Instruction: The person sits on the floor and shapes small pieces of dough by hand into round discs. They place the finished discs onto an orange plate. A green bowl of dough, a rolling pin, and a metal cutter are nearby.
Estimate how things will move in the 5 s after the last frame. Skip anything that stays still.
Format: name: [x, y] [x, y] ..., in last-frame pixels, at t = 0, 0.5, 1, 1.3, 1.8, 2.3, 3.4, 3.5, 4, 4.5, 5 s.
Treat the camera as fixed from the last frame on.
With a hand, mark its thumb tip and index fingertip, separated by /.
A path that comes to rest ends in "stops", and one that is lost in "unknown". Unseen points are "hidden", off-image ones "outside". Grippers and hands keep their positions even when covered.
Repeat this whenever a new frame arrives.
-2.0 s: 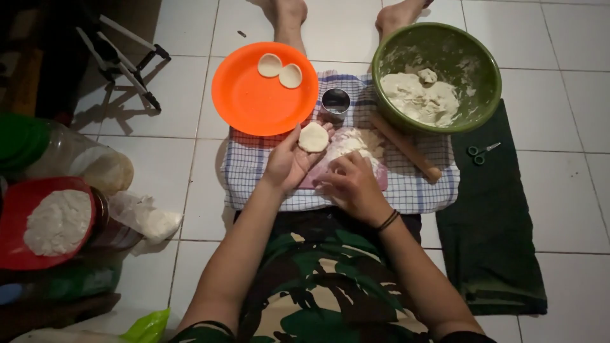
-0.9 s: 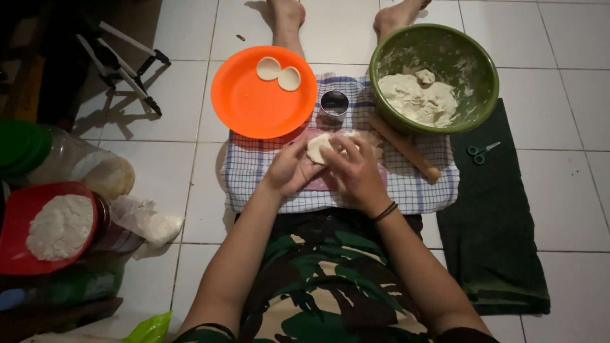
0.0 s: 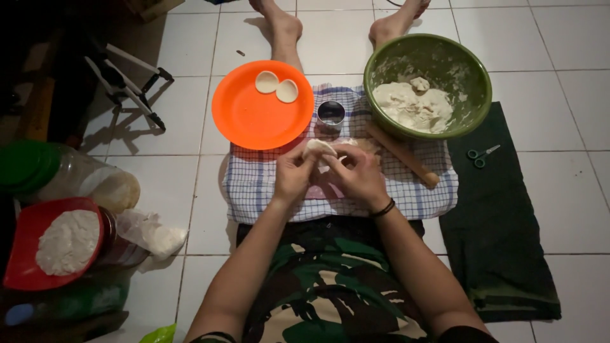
white dough disc: [320, 151] [310, 142] [312, 142] [320, 149] [316, 145] [324, 150] [324, 154] [322, 156] [327, 159] [330, 154] [323, 158]
left hand: [327, 141]/[324, 156] [302, 136]/[311, 139] [288, 131]/[311, 134] [305, 138]/[321, 143] [313, 146]/[314, 135] [297, 135]/[323, 142] [326, 155]/[330, 146] [325, 150]/[330, 145] [317, 142]/[324, 144] [324, 155]/[314, 128] [322, 152]/[319, 147]
right hand: [322, 158]/[325, 150] [326, 154]/[329, 144] [313, 184]/[312, 178] [315, 166]/[318, 157] [355, 158]/[351, 153] [339, 152]/[341, 154] [328, 156]/[332, 149] [329, 160]/[330, 151] [339, 163]/[331, 152] [334, 153]/[333, 146] [331, 161]/[330, 153]

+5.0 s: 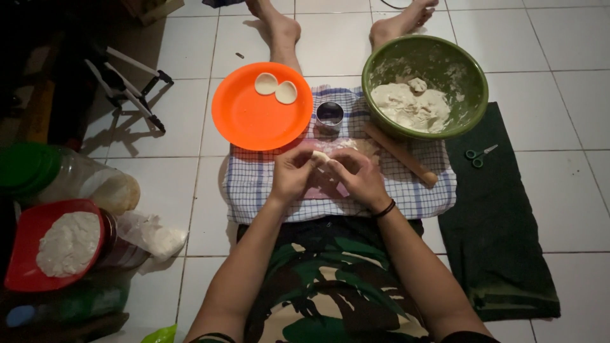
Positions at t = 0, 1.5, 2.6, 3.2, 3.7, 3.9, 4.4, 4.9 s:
left hand: [320, 153]/[318, 148] [334, 165]/[327, 149] [330, 160]/[330, 147] [328, 161]/[325, 155] [329, 162]/[328, 158] [329, 161]/[326, 143] [322, 155]/[321, 149] [330, 158]/[328, 154]
right hand: [330, 162]/[328, 154] [333, 168]/[331, 161] [324, 168]/[329, 161] [333, 166]/[335, 153] [336, 163]/[335, 159] [334, 160]/[336, 154] [323, 169]/[327, 143] [321, 176]/[322, 156]

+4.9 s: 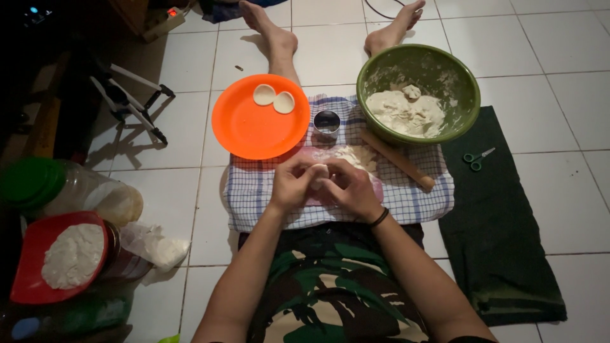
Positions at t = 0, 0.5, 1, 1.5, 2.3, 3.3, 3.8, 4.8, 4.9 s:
right hand: [320, 182]/[320, 162] [327, 178]/[323, 152] [326, 175]/[328, 156] [332, 169]/[329, 158] [335, 170]/[328, 163] [329, 167]/[329, 163] [325, 168]/[327, 158] [331, 163]/[335, 160] [331, 163]/[332, 157]

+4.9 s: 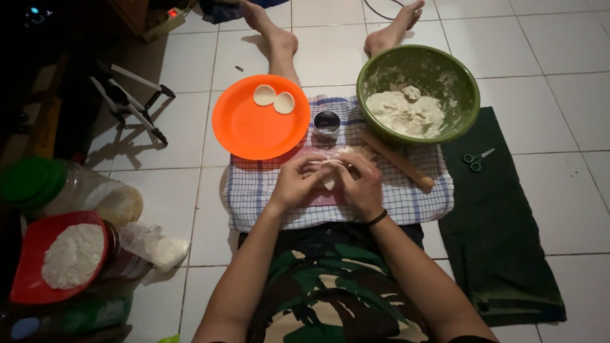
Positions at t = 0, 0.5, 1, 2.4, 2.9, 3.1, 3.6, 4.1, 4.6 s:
left hand: [328, 165]/[324, 149] [326, 162]/[321, 154] [322, 152]/[326, 150] [324, 173]/[321, 161] [325, 170]/[319, 153] [335, 177]/[327, 148] [323, 165]/[328, 152] [315, 160]/[315, 158] [331, 179]/[329, 163]
right hand: [331, 163]/[333, 157] [329, 171]/[335, 145] [335, 170]/[327, 156] [330, 180]/[325, 177] [324, 173]/[321, 163] [334, 163]/[333, 163] [336, 163]/[332, 160] [326, 176]/[325, 155] [329, 176]/[330, 176]

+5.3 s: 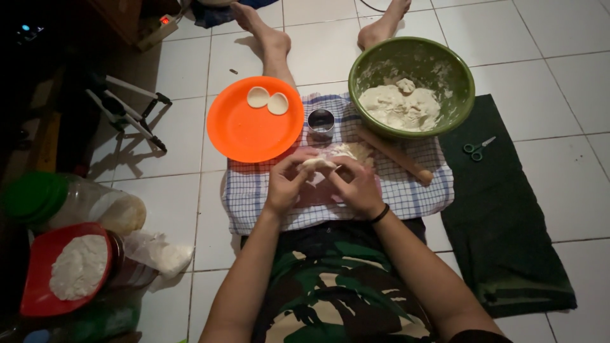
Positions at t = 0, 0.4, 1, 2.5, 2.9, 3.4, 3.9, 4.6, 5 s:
left hand: [315, 161]/[313, 153] [318, 166]/[315, 163] [318, 161]/[323, 159] [316, 160]/[312, 158] [313, 163]/[310, 152] [314, 163]/[314, 160] [317, 167]/[316, 160] [311, 162]/[311, 162] [323, 173]/[318, 150]
right hand: [327, 171]/[327, 163] [325, 169]/[326, 162] [325, 167]/[328, 159] [313, 177]/[316, 155] [324, 167]/[327, 158] [321, 177]/[317, 172] [325, 168]/[324, 161] [321, 177]/[324, 155] [325, 175]/[323, 166]

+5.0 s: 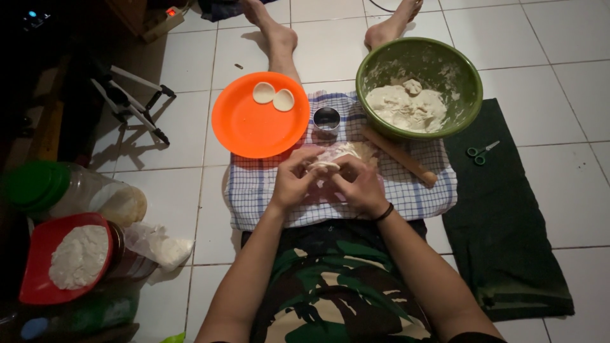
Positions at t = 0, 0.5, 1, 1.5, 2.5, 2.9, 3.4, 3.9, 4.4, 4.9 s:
left hand: [329, 170]/[324, 147] [317, 159]/[321, 159] [321, 161]/[324, 152] [311, 156]/[311, 161] [319, 164]/[321, 165] [320, 157]/[322, 149] [321, 164]/[321, 163] [325, 168]/[325, 155] [323, 167]/[326, 170] [324, 168]/[322, 151]
right hand: [330, 173]/[328, 164] [325, 173]/[322, 165] [331, 166]/[329, 167] [323, 182]/[327, 157] [322, 181]/[320, 176] [321, 172]/[325, 174] [310, 182]/[315, 166] [320, 175]/[331, 181] [320, 181]/[320, 166] [323, 178]/[328, 182]

